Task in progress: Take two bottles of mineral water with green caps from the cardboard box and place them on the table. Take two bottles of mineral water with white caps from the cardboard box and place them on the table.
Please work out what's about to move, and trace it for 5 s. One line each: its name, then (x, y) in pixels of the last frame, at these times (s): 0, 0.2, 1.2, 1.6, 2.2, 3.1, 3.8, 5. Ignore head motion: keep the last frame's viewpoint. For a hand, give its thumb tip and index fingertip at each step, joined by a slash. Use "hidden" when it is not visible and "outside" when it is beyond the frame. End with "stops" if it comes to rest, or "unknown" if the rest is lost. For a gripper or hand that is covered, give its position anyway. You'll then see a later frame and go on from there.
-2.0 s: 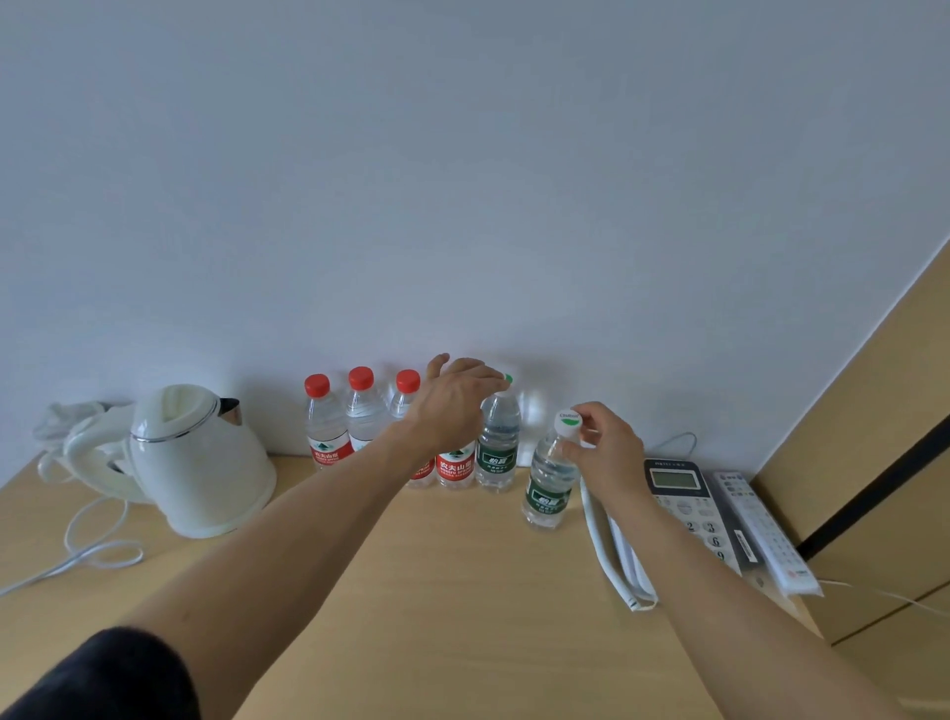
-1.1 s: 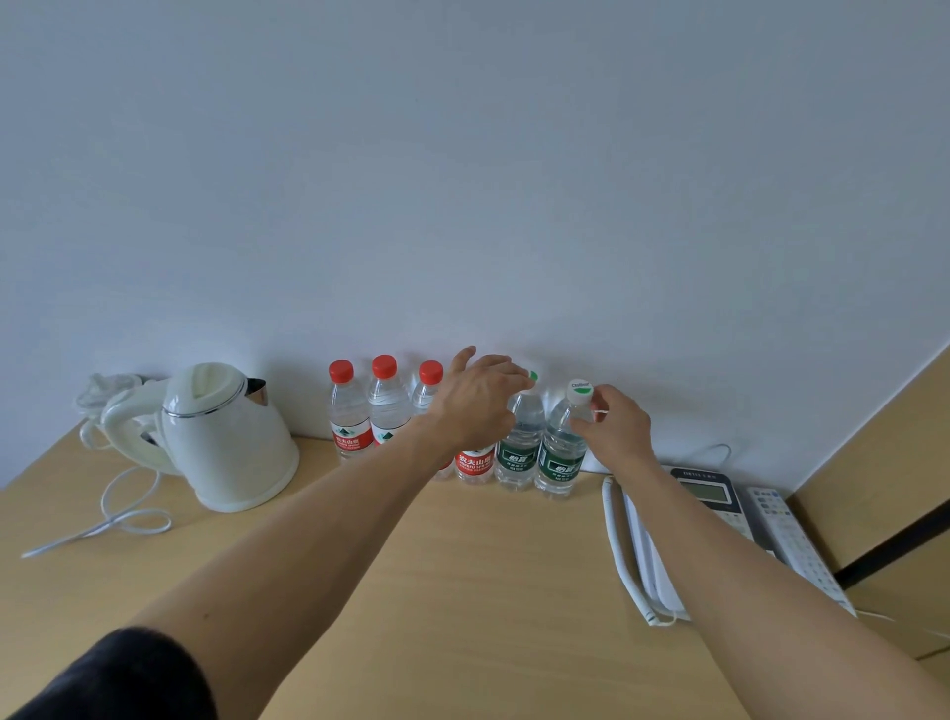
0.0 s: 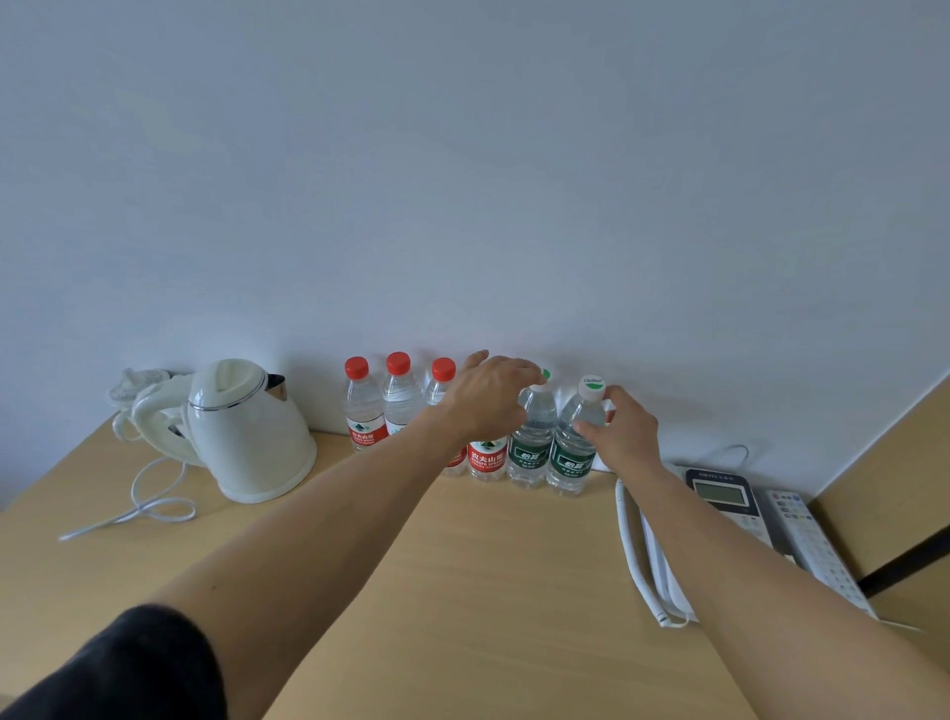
left hand: (514, 403)/(545, 372) (522, 404)/(543, 369) (533, 383)/(531, 358) (491, 351)/(477, 333) (598, 371)/(587, 334) outside unknown
right hand: (576, 422)/(593, 401) (576, 419)/(593, 401) (577, 420)/(594, 398) (599, 395)/(604, 374) (691, 384)/(704, 366) outside unknown

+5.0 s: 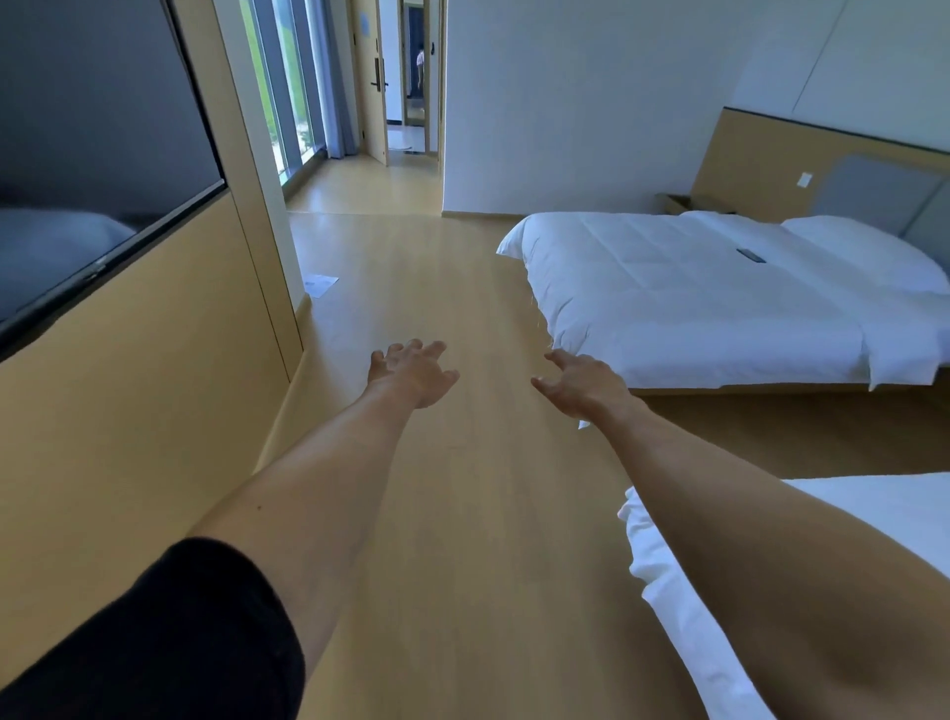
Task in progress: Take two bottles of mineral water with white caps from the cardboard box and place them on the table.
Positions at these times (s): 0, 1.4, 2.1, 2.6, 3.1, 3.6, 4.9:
left hand: (454, 369)/(440, 344) (467, 225)/(459, 220) (456, 193)/(451, 187) (468, 167)/(463, 162) (468, 163)/(463, 159) (464, 150)/(462, 147) (497, 135)/(497, 134)
right hand: (534, 374)/(547, 353) (505, 234)/(512, 230) (488, 194)/(496, 193) (494, 177)/(500, 178) (493, 168)/(498, 169) (489, 154)/(495, 155) (510, 137)/(517, 139)

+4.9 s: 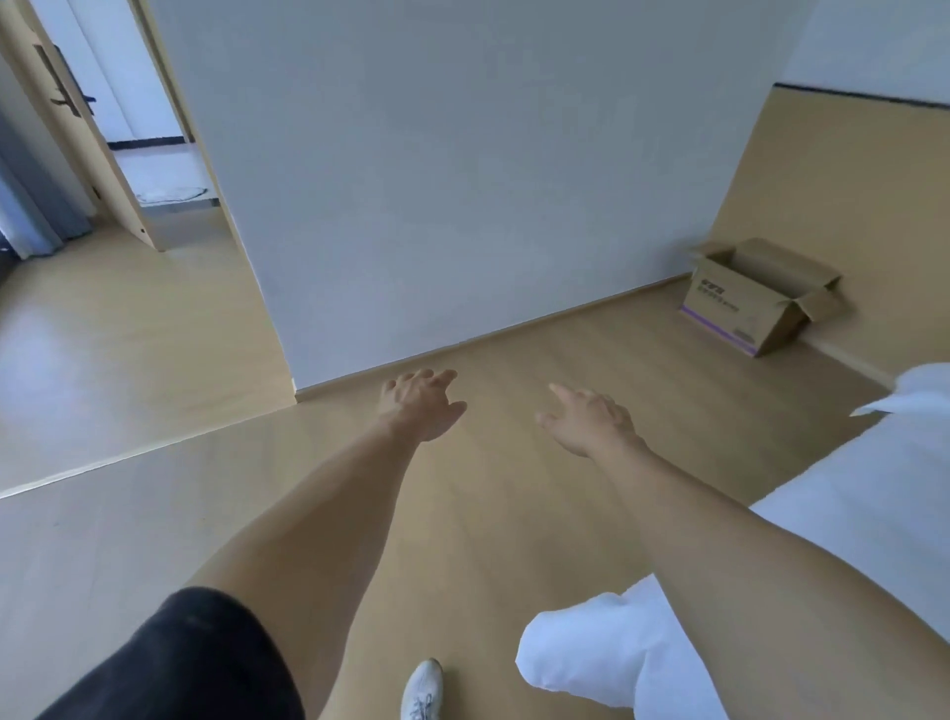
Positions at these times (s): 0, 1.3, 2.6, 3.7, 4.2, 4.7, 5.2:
left hand: (462, 400)/(451, 371) (621, 233)/(618, 224) (728, 203)/(731, 200) (777, 183)/(776, 184) (781, 200)/(781, 202) (777, 222)/(775, 224) (758, 255)/(758, 256)
right hand: (538, 413)/(554, 392) (653, 246)/(668, 244) (749, 211)/(764, 213) (792, 187)/(803, 192) (799, 206)/(810, 213) (792, 229)/(798, 237) (777, 263)/(784, 271)

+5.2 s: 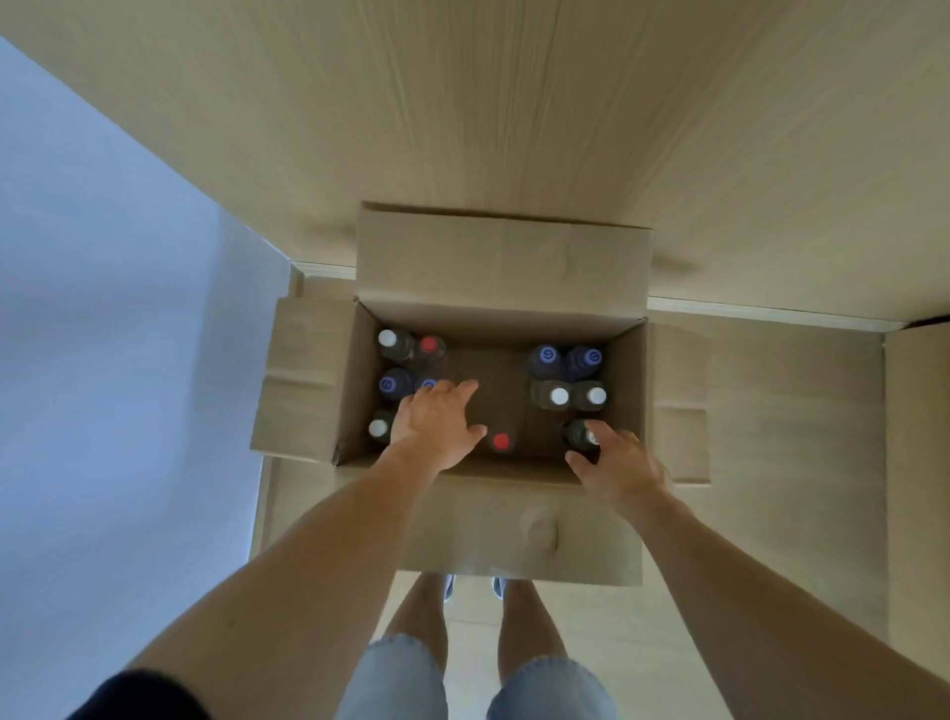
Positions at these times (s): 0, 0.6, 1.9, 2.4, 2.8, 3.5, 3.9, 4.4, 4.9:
white-cap water bottle with red and white label: (551, 395) (551, 395) (492, 389) (496, 386) (497, 384) (500, 330) (527, 312) (612, 285) (862, 108)
white-cap water bottle with red and white label: (588, 395) (588, 395) (537, 396) (523, 400) (527, 398) (550, 347) (605, 324) (714, 337) outside
left hand: (485, 423)/(473, 375) (536, 417)/(540, 373) (482, 396)/(487, 362) (489, 404)/(493, 365) (493, 403)/(495, 372) (511, 316)/(505, 292) (552, 239)/(544, 250) (696, 315)/(658, 230) outside
right hand: (568, 449)/(586, 419) (581, 426)/(597, 385) (548, 407)/(549, 385) (533, 417)/(535, 379) (530, 414)/(535, 378) (555, 333)/(556, 316) (626, 245)/(606, 259) (726, 266)/(703, 231) outside

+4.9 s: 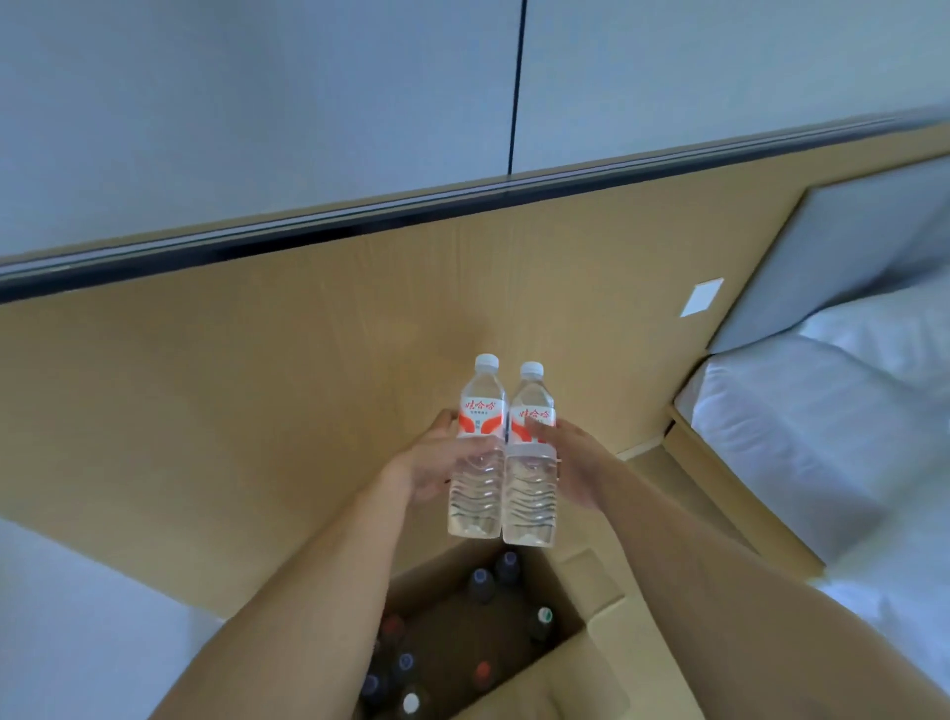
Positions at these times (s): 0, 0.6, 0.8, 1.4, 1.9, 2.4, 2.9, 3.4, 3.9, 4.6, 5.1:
white-cap water bottle with red and white label: (479, 450) (711, 494) (901, 612) hidden hidden hidden hidden hidden hidden hidden hidden
white-cap water bottle with red and white label: (530, 457) (776, 539) outside hidden hidden hidden hidden hidden hidden hidden hidden
left hand: (500, 451)/(480, 423) (739, 476)/(721, 463) outside/(931, 586) unknown
right hand: (522, 424)/(514, 428) (797, 489)/(753, 487) outside unknown

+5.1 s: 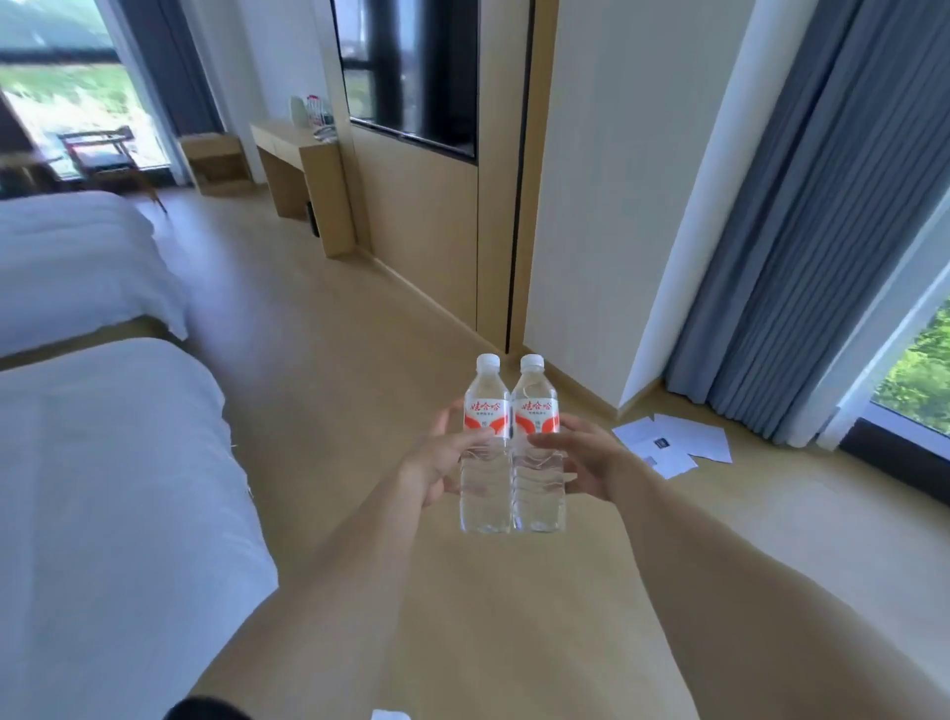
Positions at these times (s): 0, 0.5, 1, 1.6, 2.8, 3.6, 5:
white-cap water bottle with red and white label: (485, 445) (424, 384) (354, 306) (324, 268) (292, 202) (254, 184) (231, 148)
white-cap water bottle with red and white label: (536, 445) (464, 376) (387, 299) (350, 265) (312, 202) (272, 183) (245, 147)
left hand: (495, 437)/(477, 411) (432, 369)/(412, 356) (360, 295)/(343, 285) (330, 257)/(314, 255) (295, 198)/(284, 192) (256, 177)/(245, 175) (231, 141)/(227, 142)
right hand: (526, 443)/(527, 428) (459, 365)/(453, 367) (379, 293)/(379, 291) (344, 260)/(345, 261) (308, 197)/(310, 200) (267, 178)/(269, 183) (241, 143)/(245, 146)

